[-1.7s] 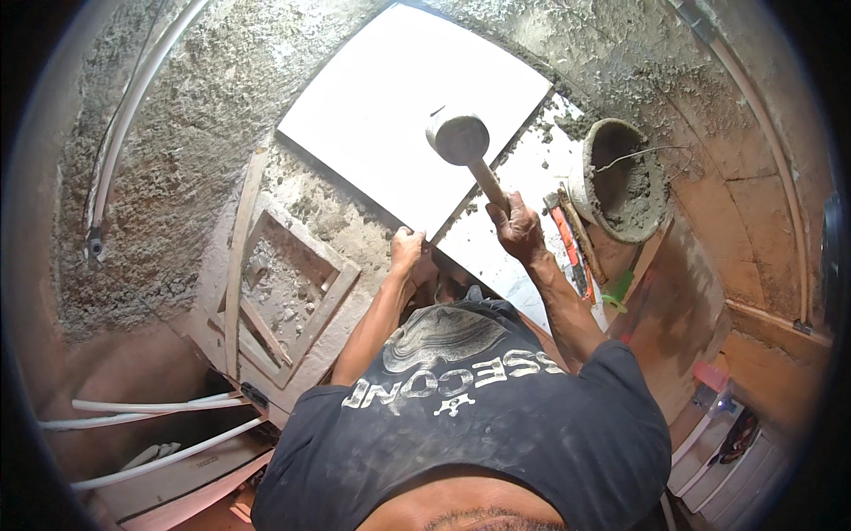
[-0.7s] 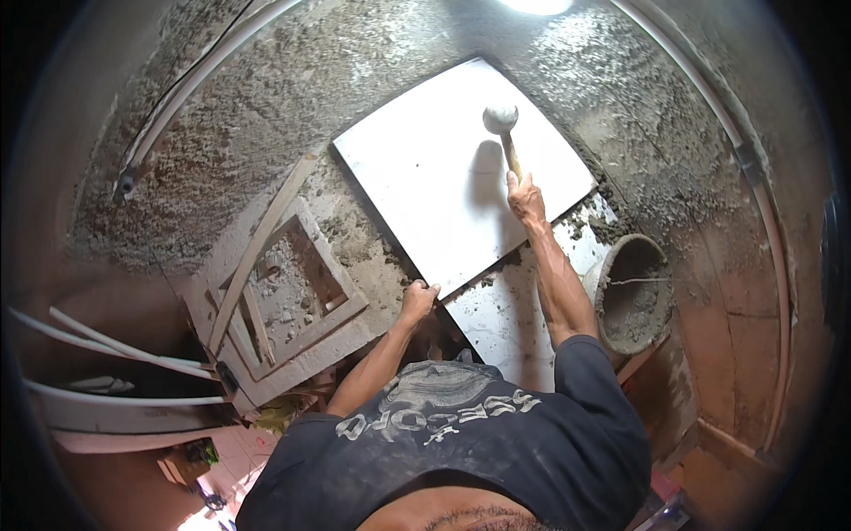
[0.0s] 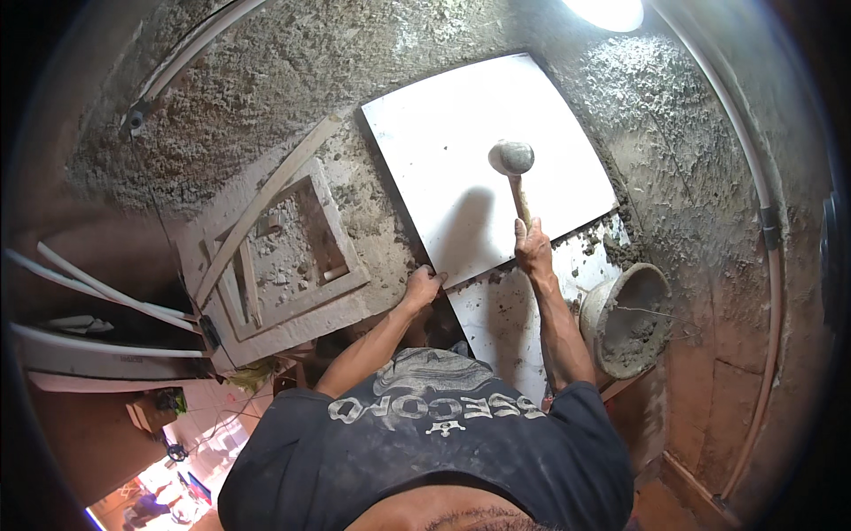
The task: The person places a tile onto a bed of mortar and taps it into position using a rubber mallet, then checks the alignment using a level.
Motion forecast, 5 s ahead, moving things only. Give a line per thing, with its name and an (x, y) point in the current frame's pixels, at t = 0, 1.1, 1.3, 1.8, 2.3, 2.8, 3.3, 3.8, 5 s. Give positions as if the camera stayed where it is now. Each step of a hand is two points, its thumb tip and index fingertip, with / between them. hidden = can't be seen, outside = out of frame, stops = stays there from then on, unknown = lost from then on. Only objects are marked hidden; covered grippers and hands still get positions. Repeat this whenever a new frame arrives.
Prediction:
rubber mallet with wooden handle: (515, 175) (475, 94) (495, 90) (533, 77) (556, 103) (581, 137) (596, 176) (545, 91) (458, 160)
right hand: (520, 218)/(526, 225) (487, 137)/(498, 149) (505, 126)/(513, 138) (534, 122)/(540, 131) (550, 148)/(556, 159) (569, 181)/(572, 192) (572, 213)/(577, 227) (540, 132)/(548, 148) (471, 213)/(486, 222)

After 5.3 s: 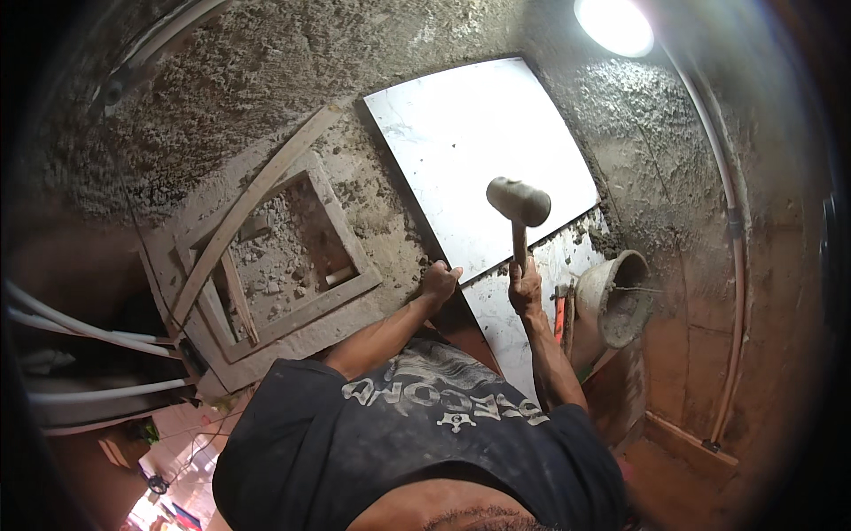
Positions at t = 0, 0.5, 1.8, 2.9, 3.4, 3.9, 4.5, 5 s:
rubber mallet with wooden handle: (519, 220) (528, 250) (533, 334) (533, 334) (533, 334) (533, 334) (533, 334) (526, 323)
red spirit level: hidden hidden hidden (583, 388) (577, 385) (580, 402) (518, 314) (520, 235)
left hand: (460, 271)/(449, 275) (431, 247)/(426, 254) (268, 349)/(254, 339) (398, 394)/(393, 381) (375, 372)/(370, 362) (444, 355)/(445, 342) (511, 332)/(515, 317) (517, 238)/(512, 223)
right hand: (510, 262)/(514, 268) (520, 294)/(516, 303) (467, 149)/(487, 130) (580, 389)/(585, 382) (580, 383)/(583, 384) (556, 412)/(568, 413) (502, 355)/(516, 334) (531, 376)/(535, 370)

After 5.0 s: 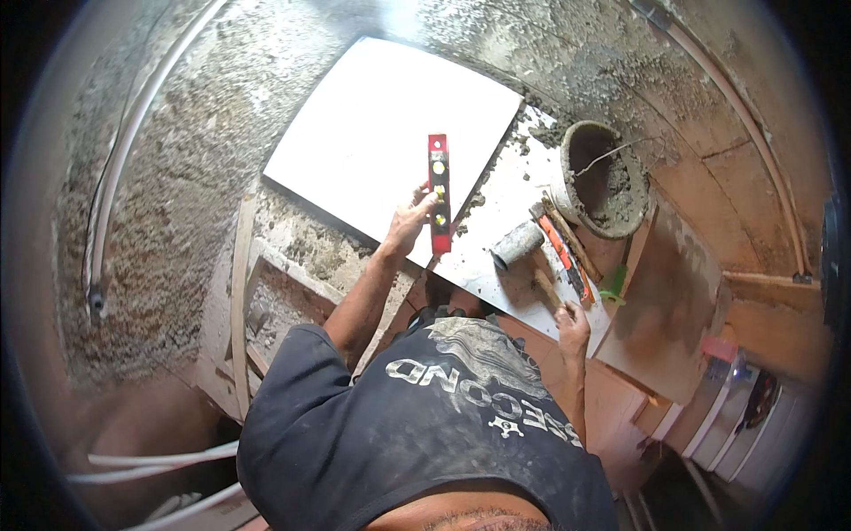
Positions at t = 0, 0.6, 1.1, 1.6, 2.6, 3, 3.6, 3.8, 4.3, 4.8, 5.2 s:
rubber mallet with wooden handle: (529, 260) (529, 265) (524, 267) (523, 271) (535, 277) (538, 276) (538, 276) (538, 276) (534, 273) (513, 105) (527, 97)
red spirit level: (439, 192) (439, 140) (429, 156) (443, 148) (440, 163) stops
left hand: (439, 197)/(434, 184) (432, 155)/(427, 143) (438, 145)/(437, 147) (443, 158)/(432, 161) (408, 222)/(393, 205) (418, 214)/(412, 203) (418, 215)/(415, 205) (419, 215)/(415, 205) (398, 207)/(397, 193) (434, 132)/(431, 117) (436, 131)/(433, 116)
right hand: (560, 311)/(564, 302) (573, 341)/(575, 339) (576, 342)/(578, 338) (578, 345)/(580, 342) (560, 327)/(564, 320) (557, 312)/(564, 302) (553, 311)/(558, 303) (553, 311)/(560, 302) (538, 299)/(551, 294) (510, 147)/(511, 143) (511, 131)/(513, 141)

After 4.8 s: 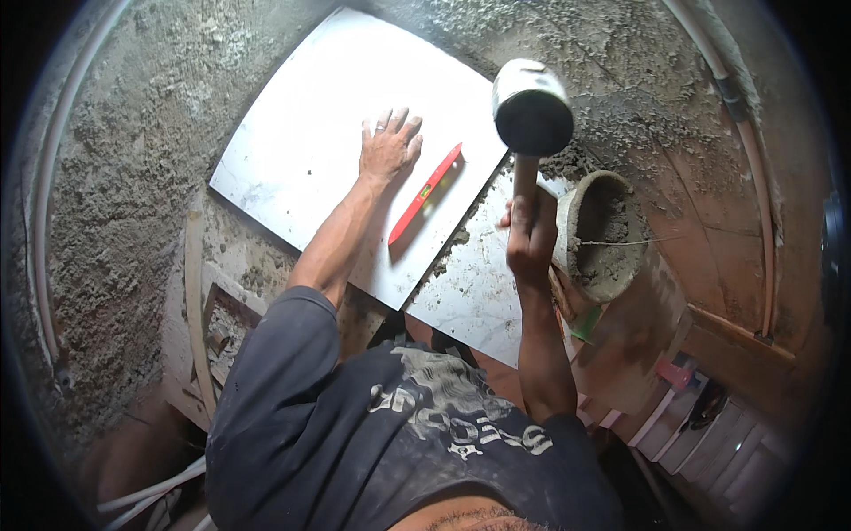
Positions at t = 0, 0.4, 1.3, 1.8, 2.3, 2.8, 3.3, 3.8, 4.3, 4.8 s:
rubber mallet with wooden handle: (529, 141) (540, 119) (512, 123) (502, 124) (544, 126) (529, 89) (475, 51) (445, 43) (463, 80) (516, 110)
left hand: (419, 141)/(418, 120) (421, 141)/(420, 120) (422, 141)/(420, 120) (422, 142)/(420, 121) (425, 141)/(421, 118) (423, 154)/(421, 129) stops
right hand: (519, 202)/(519, 193) (516, 165)/(514, 171) (511, 164)/(517, 176) (504, 162)/(511, 171) (514, 167)/(510, 176) (507, 145)/(505, 158) (482, 108)/(484, 124) (466, 87)/(474, 105) (481, 116)/(486, 134) (517, 158)/(513, 177)

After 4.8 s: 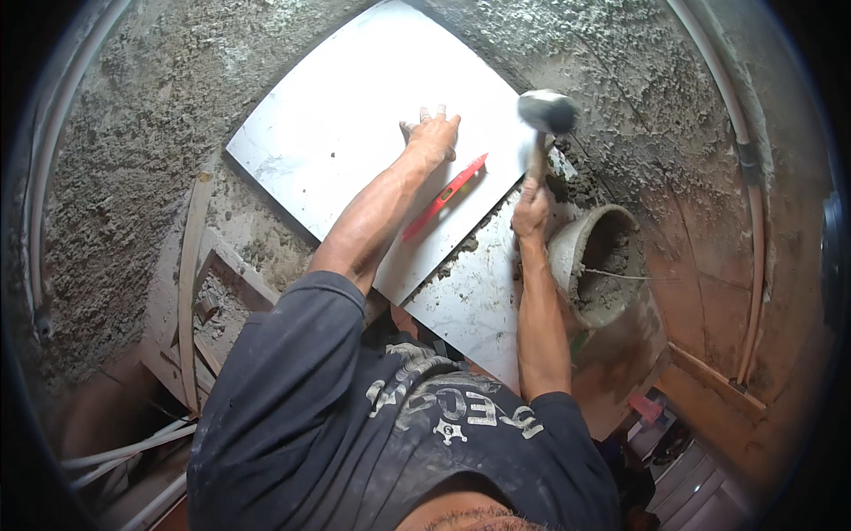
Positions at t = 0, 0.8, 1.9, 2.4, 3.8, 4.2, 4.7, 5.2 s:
rubber mallet with wooden handle: (543, 131) (494, 88) (417, 9) (373, 25) (476, 38) (532, 109) (534, 149) (560, 184)
left hand: (449, 159)/(455, 128) (449, 160)/(454, 127) (450, 140)/(457, 125) (451, 139)/(460, 123) (450, 158)/(456, 121) stops
right hand: (535, 178)/(527, 195) (505, 125)/(509, 141) (439, 60)/(446, 73) (418, 57)/(436, 73) (484, 85)/(491, 98) (528, 161)/(527, 173) (533, 195)/(527, 209) (537, 243)/(520, 259)

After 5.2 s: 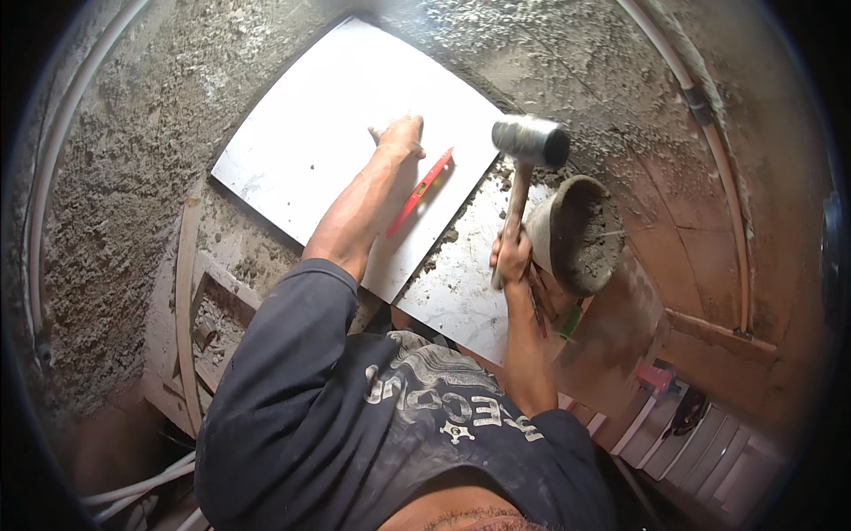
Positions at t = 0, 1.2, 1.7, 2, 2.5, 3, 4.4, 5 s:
rubber mallet with wooden handle: (525, 163) (471, 297) (488, 308) (493, 309) (494, 312) (491, 293) (490, 143) (503, 143)
red spirit level: (420, 191) (422, 167) (424, 183) stops
left hand: (418, 156)/(418, 130) (405, 197)/(392, 164) (391, 232)/(388, 215) (393, 233)/(392, 219) (394, 235)/(392, 221) (373, 179)/(368, 152) (402, 154)/(402, 120) (401, 154)/(403, 121)
right hand: (513, 221)/(500, 241) (474, 342)/(470, 345) (486, 345)/(484, 357) (489, 345)/(486, 356) (486, 350)/(484, 359) (491, 334)/(490, 342) (485, 191)/(485, 206) (500, 189)/(489, 205)

